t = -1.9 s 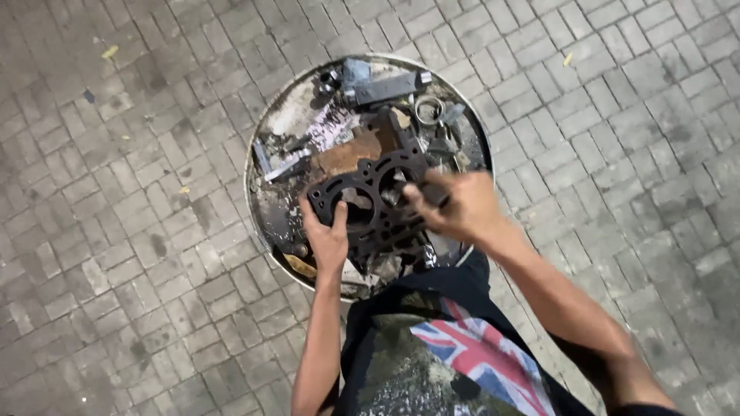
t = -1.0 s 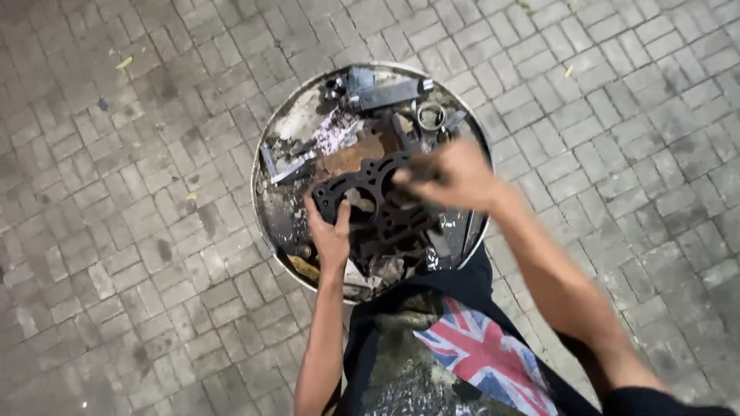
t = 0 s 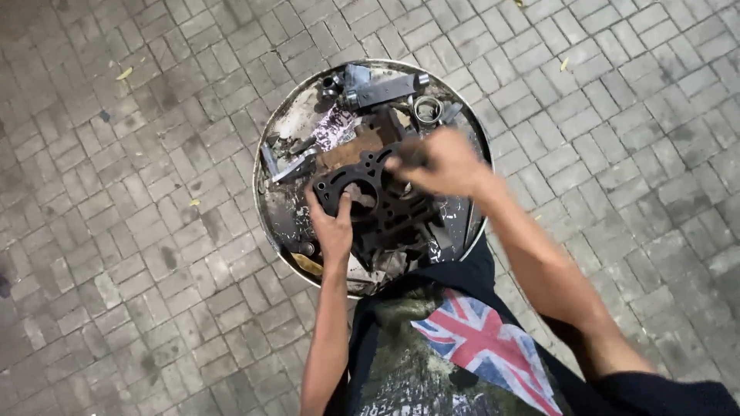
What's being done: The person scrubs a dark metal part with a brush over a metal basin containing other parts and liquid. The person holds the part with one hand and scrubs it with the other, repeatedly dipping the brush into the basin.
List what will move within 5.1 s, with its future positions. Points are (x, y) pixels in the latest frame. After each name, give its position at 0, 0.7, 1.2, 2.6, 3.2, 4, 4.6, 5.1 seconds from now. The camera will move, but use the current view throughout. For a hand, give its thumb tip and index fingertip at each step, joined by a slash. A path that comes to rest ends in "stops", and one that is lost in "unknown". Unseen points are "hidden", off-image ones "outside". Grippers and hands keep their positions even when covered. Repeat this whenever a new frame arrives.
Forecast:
wire brush with dark wooden handle: (410, 158) (407, 175) (419, 174) (418, 165) (414, 173) (400, 169) (399, 172) (411, 163)
right hand: (391, 174)/(412, 172) (391, 187)/(410, 182) (401, 186)/(411, 177) (398, 179)/(418, 178) (395, 178)/(414, 172) (383, 189)/(403, 177) (381, 179)/(404, 179) (391, 158)/(415, 173)

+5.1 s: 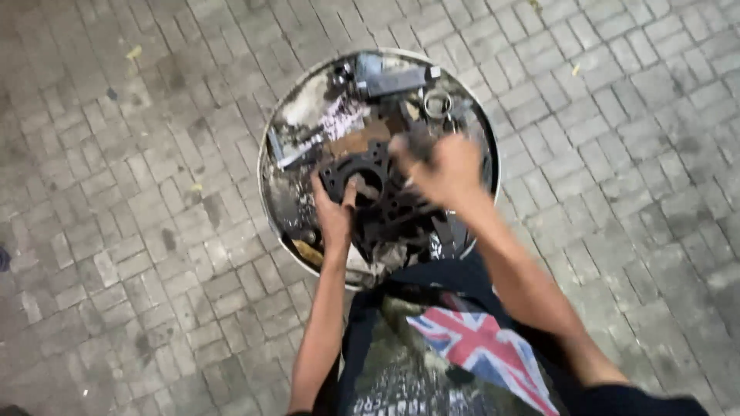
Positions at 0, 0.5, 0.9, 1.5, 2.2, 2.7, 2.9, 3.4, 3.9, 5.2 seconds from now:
wire brush with dark wooden handle: (416, 150) (422, 175) (417, 164) (406, 159) (422, 162) (411, 162) (413, 163) (430, 143) (433, 150) (425, 145)
right hand: (396, 145)/(420, 161) (412, 187)/(417, 171) (408, 180)/(417, 168) (395, 170)/(409, 151) (401, 178)/(418, 163) (398, 172)/(415, 162) (400, 169)/(416, 164) (417, 162)/(427, 152) (425, 153)/(431, 148) (411, 163)/(430, 161)

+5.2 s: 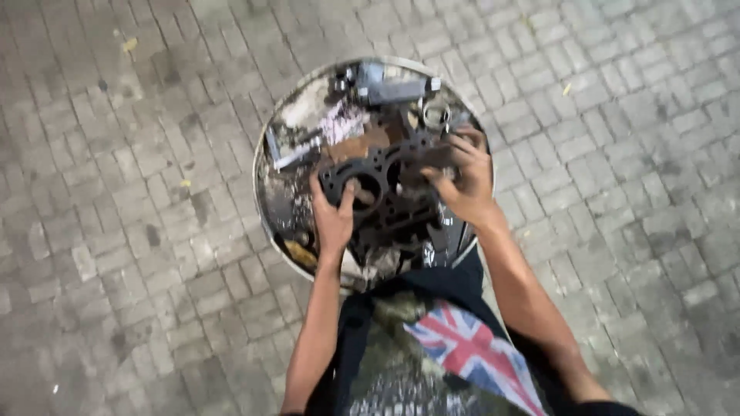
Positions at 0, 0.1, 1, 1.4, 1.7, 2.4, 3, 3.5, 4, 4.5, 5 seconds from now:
wire brush with dark wooden handle: (428, 159) (413, 174) (408, 171) (427, 161) (429, 165) (411, 175) (410, 180) (420, 161) (418, 175) (396, 174) (432, 151)
right hand: (414, 176)/(431, 176) (399, 185)/(412, 179) (395, 175)/(414, 174) (405, 179)/(422, 179) (407, 176)/(426, 172) (394, 180)/(415, 180) (401, 176)/(416, 177) (402, 162)/(417, 167) (401, 164)/(414, 164) (388, 173)/(404, 171) (413, 162)/(426, 163)

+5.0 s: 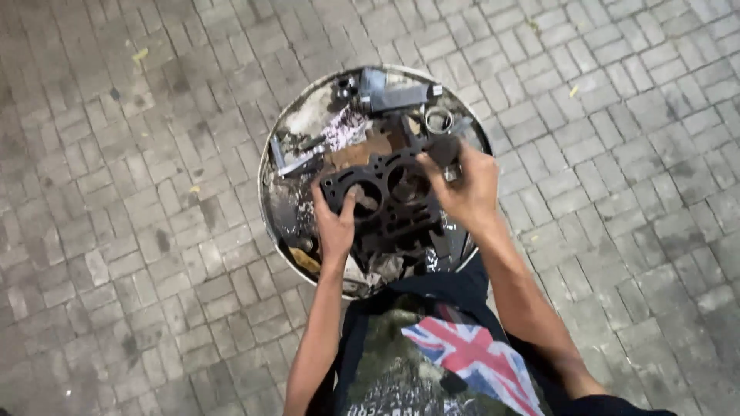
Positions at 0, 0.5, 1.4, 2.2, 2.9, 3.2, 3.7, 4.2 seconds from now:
wire brush with dark wooden handle: (432, 159) (413, 180) (424, 175) (411, 183) (428, 172) (435, 170) (421, 183) (415, 189)
right hand: (414, 171)/(427, 172) (398, 184)/(412, 181) (411, 182)/(419, 178) (397, 195)/(407, 178) (408, 188)/(417, 182) (409, 186)/(423, 181) (407, 194)/(418, 175) (399, 204)/(402, 189)

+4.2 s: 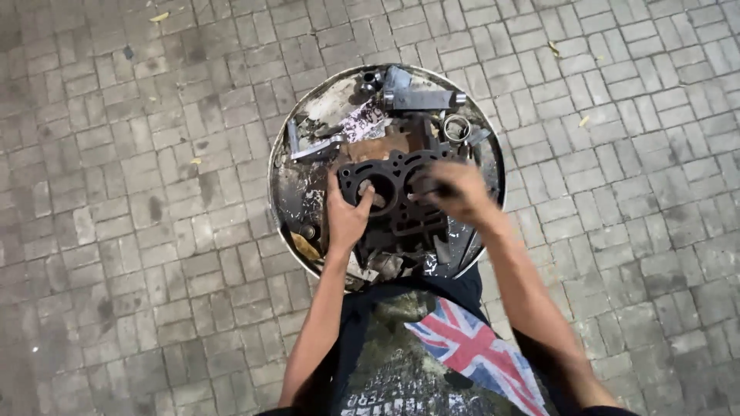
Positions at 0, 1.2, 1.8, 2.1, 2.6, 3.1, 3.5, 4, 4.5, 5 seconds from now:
wire brush with dark wooden handle: (432, 186) (436, 182) (436, 180) (430, 186) (449, 179) (429, 181) (442, 176) (448, 172) (430, 177) (440, 179)
right hand: (415, 198)/(419, 184) (427, 190)/(433, 174) (424, 189)/(434, 178) (415, 191)/(427, 182) (429, 190)/(436, 182) (413, 191)/(430, 176) (425, 181)/(436, 172) (430, 168)/(442, 166) (413, 174)/(428, 173) (430, 168)/(440, 171)

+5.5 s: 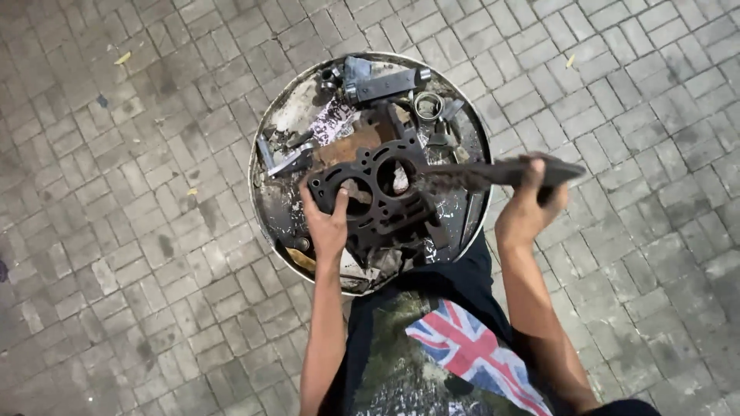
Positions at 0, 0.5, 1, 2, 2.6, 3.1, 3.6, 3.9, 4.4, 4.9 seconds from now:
wire brush with dark wooden handle: (491, 176) (467, 174) (445, 146) (511, 120) (430, 171) (424, 167) (411, 161) (412, 152) (425, 165) (424, 174)
left hand: (339, 189)/(314, 170) (341, 182)/(318, 166) (334, 177)/(314, 160) (336, 171)/(313, 155) (336, 175)/(311, 157) (341, 177)/(316, 161) stops
right hand: (534, 153)/(528, 156) (472, 178)/(476, 161) (446, 155)/(443, 147) (546, 95)/(535, 105) (413, 173)/(416, 163) (406, 168)/(413, 167) (394, 153)/(404, 151) (392, 154)/(398, 148) (416, 172)/(412, 161) (419, 178)/(428, 170)

